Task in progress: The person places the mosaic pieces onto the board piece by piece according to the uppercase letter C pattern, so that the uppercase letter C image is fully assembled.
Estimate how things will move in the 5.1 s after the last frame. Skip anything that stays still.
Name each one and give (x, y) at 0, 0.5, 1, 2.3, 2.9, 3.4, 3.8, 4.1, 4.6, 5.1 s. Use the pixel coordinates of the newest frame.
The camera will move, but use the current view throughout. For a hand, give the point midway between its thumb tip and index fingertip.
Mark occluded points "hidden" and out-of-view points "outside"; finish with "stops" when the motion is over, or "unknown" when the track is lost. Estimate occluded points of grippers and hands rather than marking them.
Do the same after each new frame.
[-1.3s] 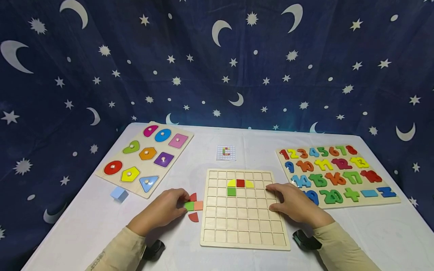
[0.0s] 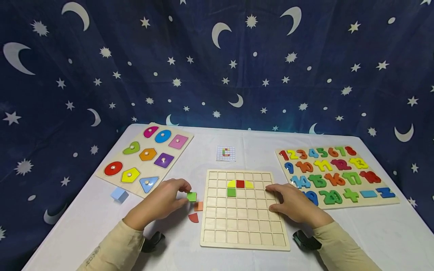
green square tile: (192, 196) (202, 200) (214, 200) (225, 201) (228, 203) (230, 202) stops
left hand: (190, 199) (201, 202) (213, 201) (224, 201) (227, 203) (228, 201) (229, 201) (230, 202) (231, 203) (228, 198)

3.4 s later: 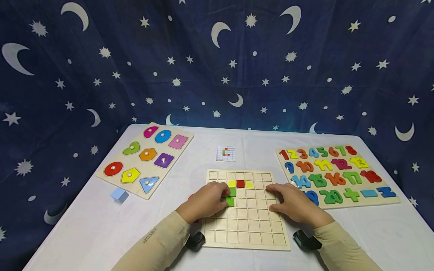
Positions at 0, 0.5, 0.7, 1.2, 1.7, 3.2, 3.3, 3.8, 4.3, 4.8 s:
left hand: (228, 201) (229, 201) (230, 202) (231, 203) (229, 198) (195, 196) (196, 197) (194, 201) (187, 197) (191, 197)

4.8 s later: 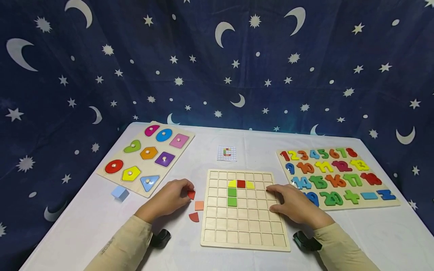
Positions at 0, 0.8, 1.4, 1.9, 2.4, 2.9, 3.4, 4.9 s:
red quarter-circle tile: (192, 195) (192, 194) (199, 196) (212, 200) (219, 201) (223, 202) (224, 201) (227, 206)
left hand: (192, 197) (194, 196) (202, 197) (215, 202) (223, 203) (227, 204) stops

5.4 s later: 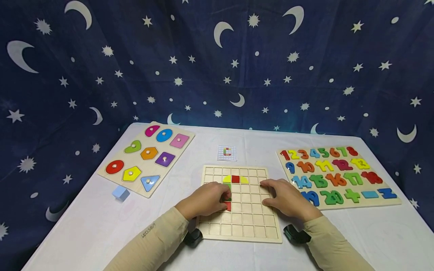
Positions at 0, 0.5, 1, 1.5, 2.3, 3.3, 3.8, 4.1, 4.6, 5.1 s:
left hand: (228, 205) (229, 205) (222, 199) (211, 196) (193, 202) (192, 203) (193, 204) (193, 203) (193, 202) (197, 199)

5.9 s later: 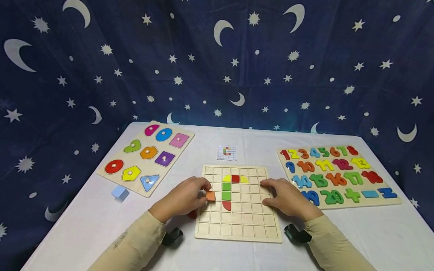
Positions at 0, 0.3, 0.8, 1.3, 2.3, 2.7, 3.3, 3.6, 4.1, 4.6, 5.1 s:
orange square tile: (210, 196) (219, 197) (227, 199) (231, 202) (235, 206) stops
left hand: (209, 196) (217, 197) (226, 199) (229, 201) (233, 205) (234, 205) (235, 205) (236, 206) (235, 205) (218, 197) (204, 196)

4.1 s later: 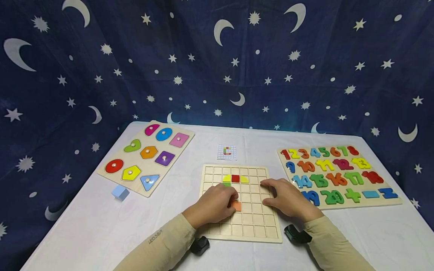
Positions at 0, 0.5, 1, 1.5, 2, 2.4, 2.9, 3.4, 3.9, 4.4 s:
red quarter-circle tile: (192, 215) (192, 215) (192, 215) (192, 215) (192, 215) (192, 214) (192, 212) (192, 209) (196, 199) (209, 193)
left hand: (235, 205) (218, 197) (204, 196) (197, 200) (196, 210) (194, 216) (194, 213) (192, 210) (196, 201) (210, 193)

